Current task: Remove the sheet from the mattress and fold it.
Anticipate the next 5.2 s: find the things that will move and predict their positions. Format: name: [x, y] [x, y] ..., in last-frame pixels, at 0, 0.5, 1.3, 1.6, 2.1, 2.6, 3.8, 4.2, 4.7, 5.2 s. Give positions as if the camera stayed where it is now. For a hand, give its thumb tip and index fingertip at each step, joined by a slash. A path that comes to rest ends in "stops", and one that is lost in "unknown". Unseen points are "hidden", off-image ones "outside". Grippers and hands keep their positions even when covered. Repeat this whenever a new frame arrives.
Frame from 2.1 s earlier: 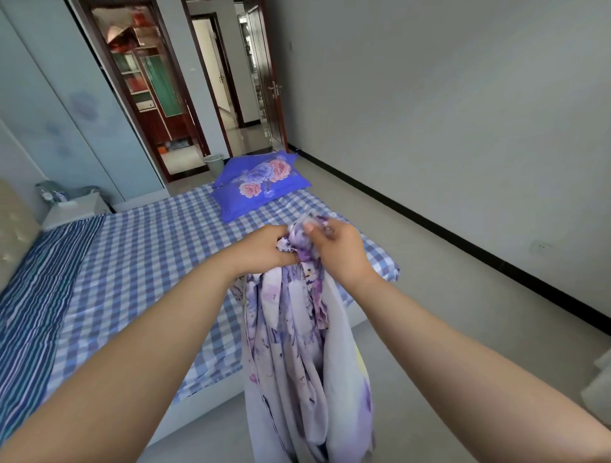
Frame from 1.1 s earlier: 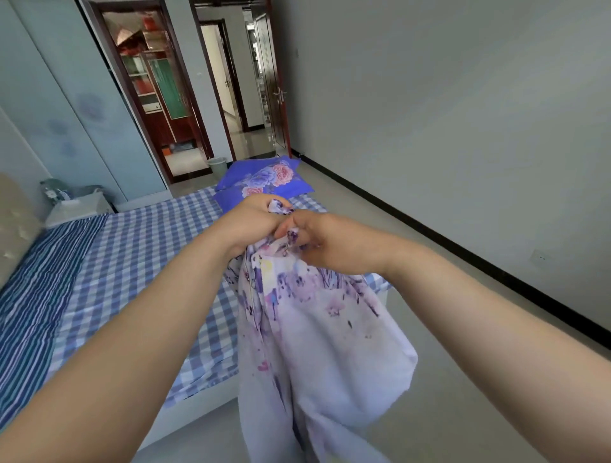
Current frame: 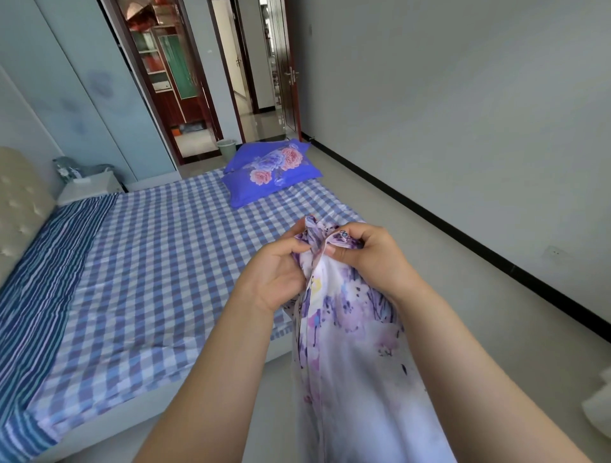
lavender floral bed sheet: [358, 358] [367, 349] [365, 344] [370, 349] [364, 342] [328, 309] [313, 326] [310, 325] [316, 310] [304, 296]
left hand: [315, 248]/[321, 220] [314, 241]/[321, 245] [320, 216]/[316, 244] [347, 250]/[342, 234] [311, 224]/[320, 222] [240, 172]/[249, 164] [266, 164]/[282, 161] [273, 147]/[268, 146] [285, 105]/[285, 118] [265, 86]/[272, 101]
right hand: [321, 247]/[326, 247] [353, 232]/[360, 239] [329, 243]/[330, 237] [336, 237]/[341, 238] [330, 251]/[336, 235] [400, 288]/[383, 282] [327, 306]/[328, 310] [293, 272]/[285, 286] [288, 247]/[295, 262] [318, 329]/[316, 320]

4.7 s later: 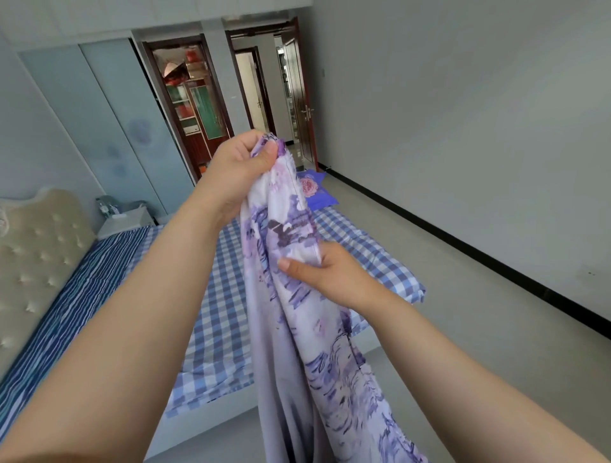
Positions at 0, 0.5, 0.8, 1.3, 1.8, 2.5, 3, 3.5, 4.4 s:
lavender floral bed sheet: [305, 320] [301, 310] [301, 312] [287, 315] [280, 306] [273, 294] [286, 291] [271, 258] [259, 310]
left hand: [276, 145]/[276, 156] [260, 131]/[266, 143] [244, 142]/[250, 153] [209, 151]/[213, 157] [210, 141]/[216, 148] [131, 129]/[124, 141] [153, 152]/[154, 164] [116, 107]/[120, 115] [250, 185]/[241, 150]
right hand: [281, 264]/[286, 276] [317, 344]/[319, 337] [342, 310]/[342, 302] [360, 306]/[364, 314] [345, 320]/[353, 334] [340, 241]/[351, 236] [362, 194]/[385, 197] [363, 140]/[377, 149] [269, 206]/[281, 211]

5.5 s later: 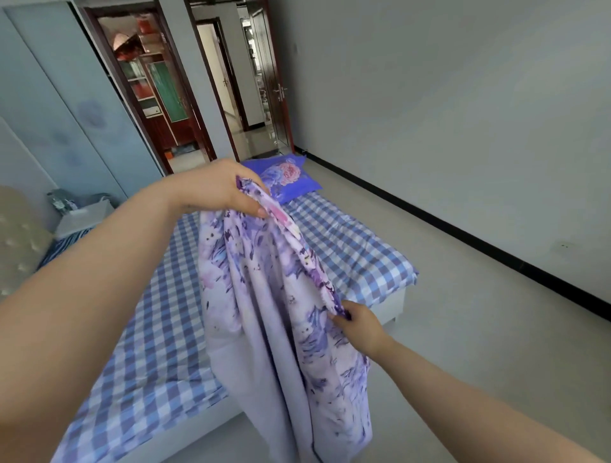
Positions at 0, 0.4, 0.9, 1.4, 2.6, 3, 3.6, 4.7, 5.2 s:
lavender floral bed sheet: [282, 320] [281, 334] [286, 345] [302, 319] [321, 304] [311, 316] [284, 310] [320, 343] [323, 355]
left hand: [270, 219]/[273, 209] [289, 234]/[283, 237] [286, 215]/[281, 211] [225, 185]/[216, 193] [208, 181]/[173, 200] [189, 186]/[159, 203] [214, 160]/[197, 176] [196, 216]/[163, 223] [283, 244]/[275, 203]
right hand: [331, 314]/[339, 324] [276, 283]/[283, 289] [277, 311]/[297, 318] [382, 274]/[391, 287] [393, 224]/[407, 224] [398, 253]/[409, 245] [360, 285]/[381, 281] [383, 248]/[397, 248] [323, 240]/[327, 251]

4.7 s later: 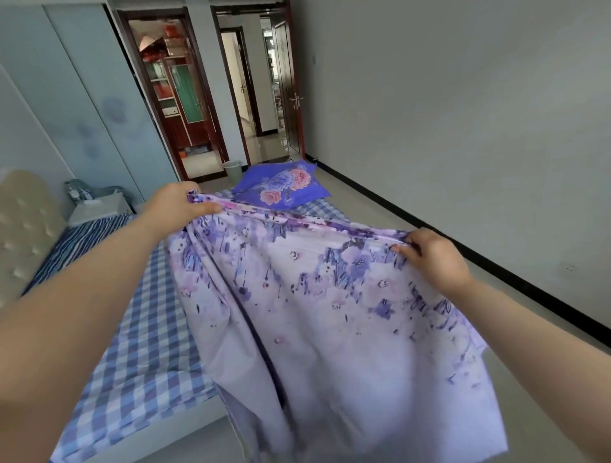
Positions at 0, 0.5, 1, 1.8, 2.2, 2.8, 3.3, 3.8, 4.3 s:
lavender floral bed sheet: [329, 329] [331, 342] [320, 340] [310, 318] [312, 321] [328, 315] [343, 277] [340, 278] [296, 217]
left hand: [223, 204]/[193, 208] [301, 236]/[294, 198] [303, 237]/[294, 238] [281, 194]/[267, 205] [264, 211]/[250, 228] [262, 198]/[247, 214] [239, 158]/[231, 167] [232, 151]/[225, 164] [200, 99]/[200, 115]
right hand: [394, 246]/[406, 247] [338, 235]/[340, 246] [347, 312]/[346, 286] [354, 339]/[361, 334] [407, 310]/[395, 304] [427, 226]/[439, 218] [445, 153]/[456, 162] [416, 140]/[408, 158] [366, 89]/[373, 102]

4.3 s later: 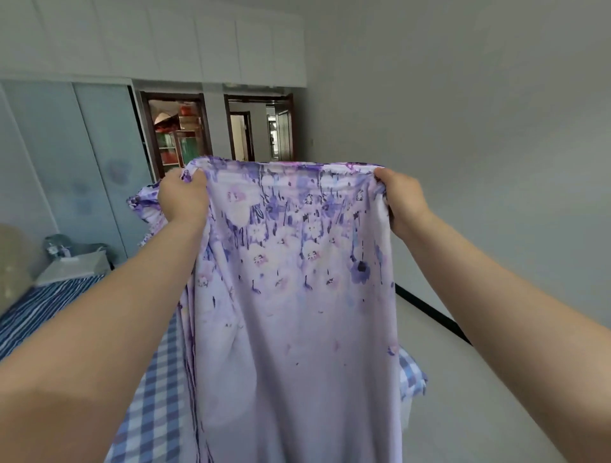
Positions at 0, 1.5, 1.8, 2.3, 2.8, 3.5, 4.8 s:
lavender floral bed sheet: [291, 310] [263, 286] [263, 287] [261, 288] [263, 284] [262, 296] [262, 306]
left hand: [195, 173]/[192, 189] [246, 262]/[247, 264] [249, 261]/[252, 264] [246, 258]/[251, 263] [258, 259]/[258, 260] [246, 248]/[251, 249] [226, 207]/[230, 195]
right hand: [375, 176]/[383, 190] [254, 254]/[260, 253] [253, 260]/[254, 256] [262, 259]/[248, 256] [251, 257]/[254, 257] [260, 282]/[269, 275] [366, 348]/[366, 348]

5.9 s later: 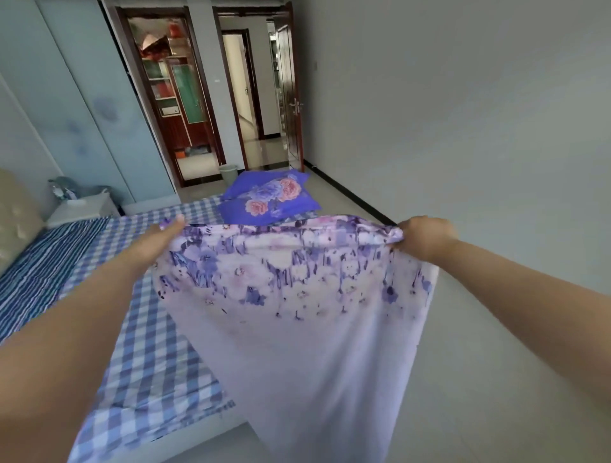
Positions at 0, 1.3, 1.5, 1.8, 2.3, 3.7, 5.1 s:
lavender floral bed sheet: [310, 325] [220, 111] [196, 108] [181, 136] [172, 109] [212, 265] [240, 288]
left hand: [182, 218]/[169, 230] outside [86, 34]/outside [117, 93]/[111, 62] [88, 46]/[96, 33] [116, 318]/[124, 313] [201, 328]/[199, 332]
right hand: [391, 240]/[402, 240] outside outside [231, 42]/[235, 44] [221, 25]/[222, 22] [293, 272]/[288, 269] [274, 312]/[284, 317]

